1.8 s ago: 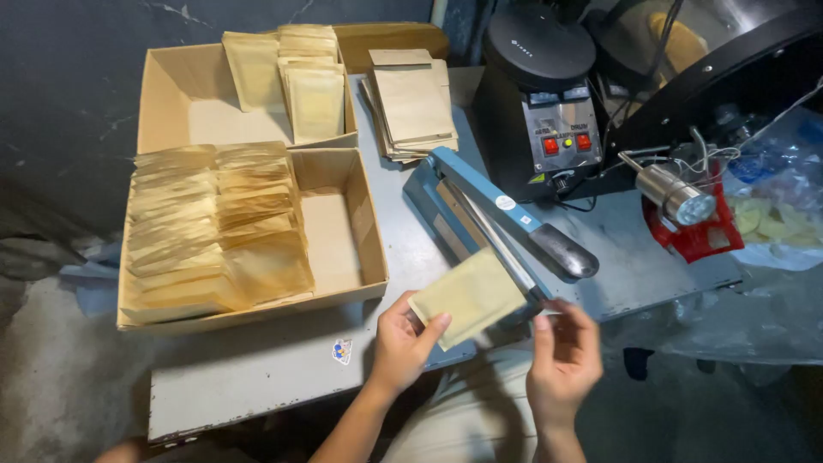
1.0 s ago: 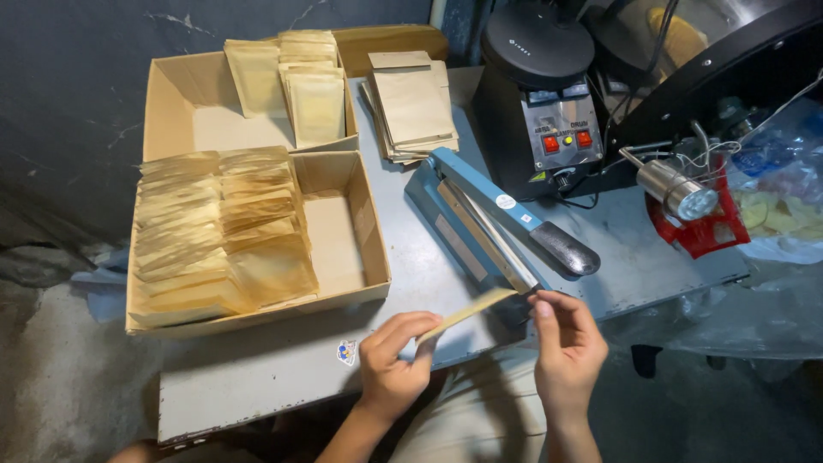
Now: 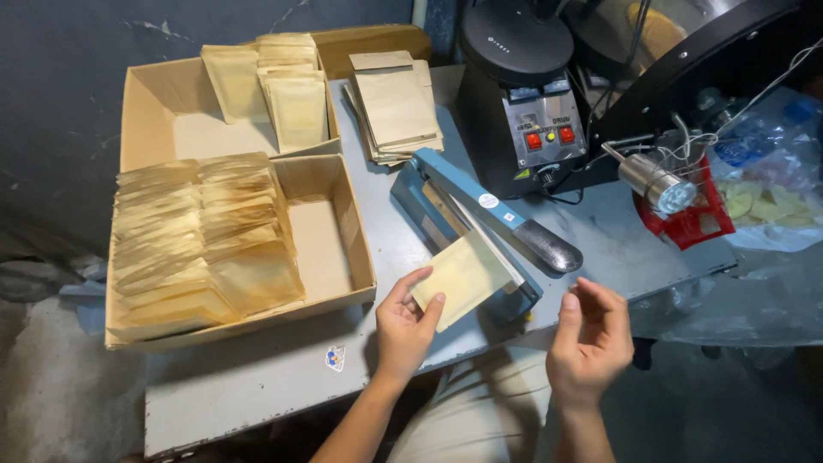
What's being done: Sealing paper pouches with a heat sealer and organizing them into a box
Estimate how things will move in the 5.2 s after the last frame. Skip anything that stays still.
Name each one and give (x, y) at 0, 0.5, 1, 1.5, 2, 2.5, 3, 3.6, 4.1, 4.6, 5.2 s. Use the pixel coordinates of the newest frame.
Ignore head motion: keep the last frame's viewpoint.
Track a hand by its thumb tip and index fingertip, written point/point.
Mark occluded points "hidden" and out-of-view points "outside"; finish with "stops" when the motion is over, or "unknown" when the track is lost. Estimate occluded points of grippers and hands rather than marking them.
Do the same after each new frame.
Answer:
tan paper pouch: (460, 279) (457, 274) (458, 277) (458, 279) (459, 277) (447, 304) (337, 426) (269, 407) (257, 282) (272, 272) (261, 277)
blue heat sealer arm with black handle: (496, 210) (493, 215) (490, 225) (490, 227) (492, 227) (507, 200) stops
left hand: (440, 296)/(432, 270) (441, 288)/(432, 262) (441, 290)/(433, 264) (441, 291)/(433, 266) (441, 292)/(433, 266) (425, 330)/(390, 280) (326, 425)/(318, 416) (225, 424)/(246, 411) (245, 335)/(207, 318) (246, 330)/(221, 312) (240, 335)/(219, 319)
right hand: (573, 296)/(580, 282) (554, 288)/(556, 271) (541, 295)/(545, 287) (539, 297)/(541, 293) (534, 300)/(543, 296) (521, 312)/(565, 287) (359, 410)/(338, 411) (303, 384)/(292, 398) (283, 267)/(286, 274) (287, 279)/(297, 264) (244, 101)/(258, 104)

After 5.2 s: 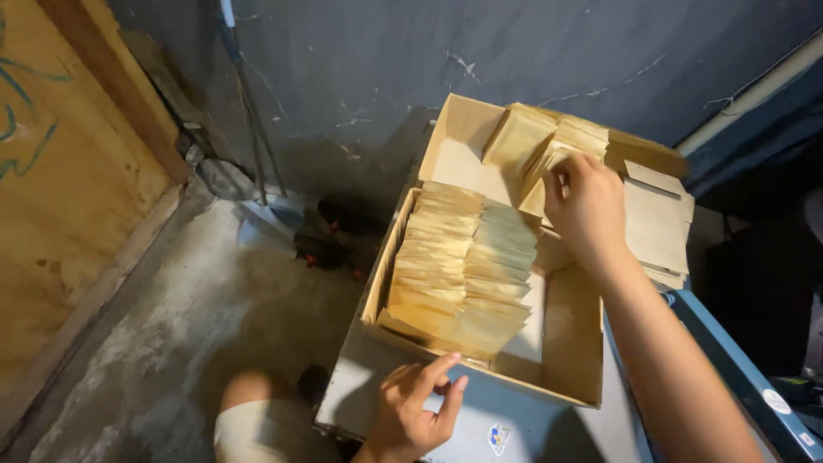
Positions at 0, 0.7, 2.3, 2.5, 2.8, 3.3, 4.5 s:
tan paper pouch: hidden hidden (597, 379) (623, 404) (627, 436) (593, 455) outside
left hand: (462, 380)/(458, 357) (458, 364)/(460, 347) outside unknown
right hand: (549, 173)/(559, 180) (531, 144)/(535, 122) (655, 388)/(664, 388) (682, 422)/(698, 425) (684, 455)/(696, 462) outside outside

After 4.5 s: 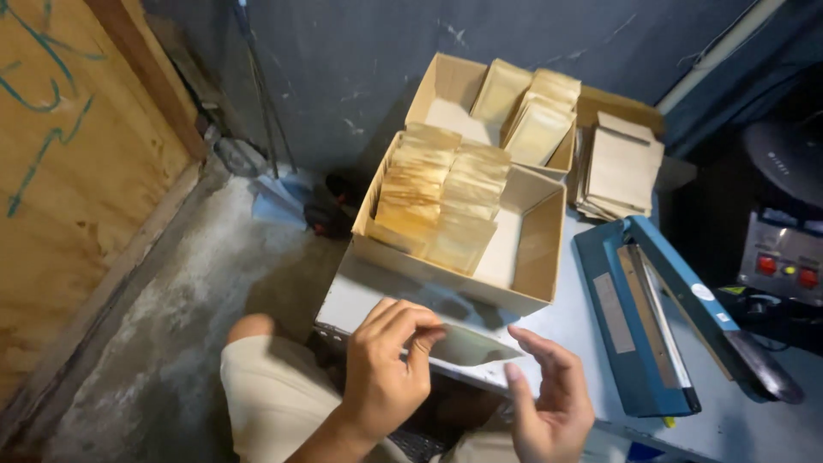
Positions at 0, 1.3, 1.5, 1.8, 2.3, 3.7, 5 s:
tan paper pouch: (473, 346) (480, 392) (478, 388) (494, 392) (560, 410) (600, 355) (613, 334)
blue heat sealer arm with black handle: (710, 304) (710, 304) (710, 304) (710, 304) (710, 304) (710, 304) (679, 316)
left hand: (435, 327)/(441, 336) (475, 381)/(470, 387) (475, 378)/(469, 384) (480, 378)/(489, 391) (554, 401)/(532, 410) (569, 360)/(570, 332) (597, 349)/(592, 330)
right hand: (511, 365)/(528, 345) (499, 386)/(490, 388) (498, 382)/(488, 386) (511, 389)/(498, 389) (602, 392)/(580, 413) (741, 423)/(740, 421) (715, 401)/(730, 386)

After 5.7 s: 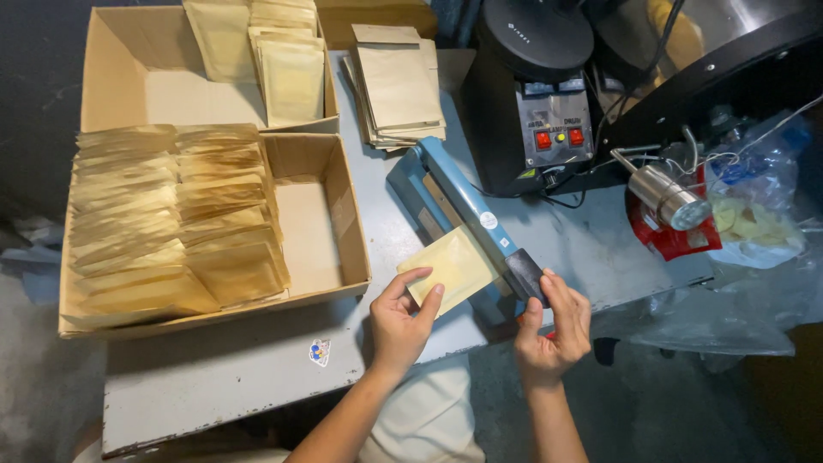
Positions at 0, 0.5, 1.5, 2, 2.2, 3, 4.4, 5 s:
tan paper pouch: (449, 271) (448, 273) (462, 319) (455, 310) (465, 289) (458, 279) (458, 281) (462, 327)
blue heat sealer arm with black handle: (492, 228) (494, 229) (507, 212) (507, 212) (507, 212) (496, 224) (495, 229) (508, 209)
left hand: (439, 289)/(433, 271) (438, 288)/(401, 250) (439, 328)/(435, 317) (431, 325)/(429, 319) (419, 318)/(442, 307) (420, 304)/(448, 298) (431, 309)/(453, 297) (431, 333)/(427, 319)
right hand: (537, 299)/(543, 281) (542, 299)/(547, 282) (521, 317)/(514, 319) (540, 308)/(533, 302) (589, 307)/(589, 300) (549, 307)/(553, 287) (544, 314)/(544, 295) (543, 331)/(585, 305)

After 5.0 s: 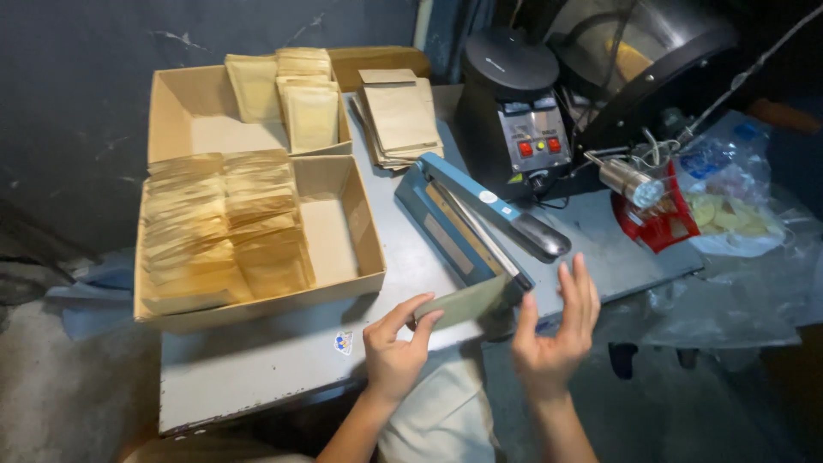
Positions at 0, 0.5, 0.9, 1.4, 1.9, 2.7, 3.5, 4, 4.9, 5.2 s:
tan paper pouch: (463, 304) (373, 346) (307, 352) (259, 262) (283, 265) stops
tan paper pouch: hidden hidden hidden hidden hidden hidden (218, 52) (289, 288) (402, 355) (386, 376)
left hand: (437, 312)/(432, 298) (353, 355)/(348, 346) (292, 365)/(293, 361) (180, 327)/(178, 319) (180, 312)/(162, 302) (185, 302)/(174, 295) (180, 304)/(164, 295) (203, 343)/(203, 321) (355, 364)/(351, 369) (363, 368)/(351, 385)
right hand: (530, 296)/(560, 267) (406, 330)/(408, 340) (325, 338)/(327, 334) (296, 246)/(293, 245) (252, 227)/(280, 204) (271, 69)/(262, 56) (254, 31)/(264, 34) (345, 263)/(347, 258) (417, 357)/(416, 362) (410, 372)/(405, 351)

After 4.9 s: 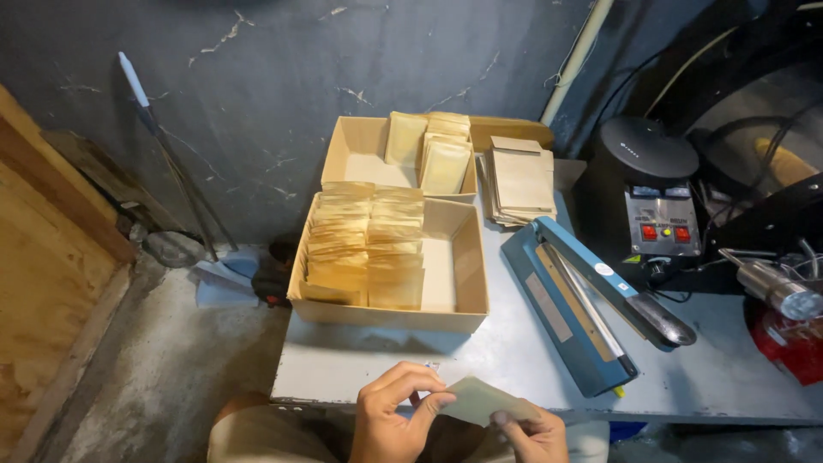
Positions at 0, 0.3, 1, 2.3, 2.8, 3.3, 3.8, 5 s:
tan paper pouch: (486, 403) (472, 415) (451, 425) (459, 407) (461, 407) (472, 394) (478, 402) (552, 340)
left hand: (453, 391)/(447, 395) (460, 397)/(445, 410) (439, 403)/(443, 421) (458, 384)/(454, 393) (458, 388)/(462, 393) (452, 381)/(453, 383) (472, 370)/(474, 382) (538, 344)/(528, 333)
right hand: (494, 412)/(491, 418) (493, 421)/(491, 399) (458, 420)/(455, 424) (481, 390)/(476, 403) (485, 386)/(479, 397) (490, 388)/(484, 376) (512, 385)/(506, 403) (701, 372)/(725, 350)

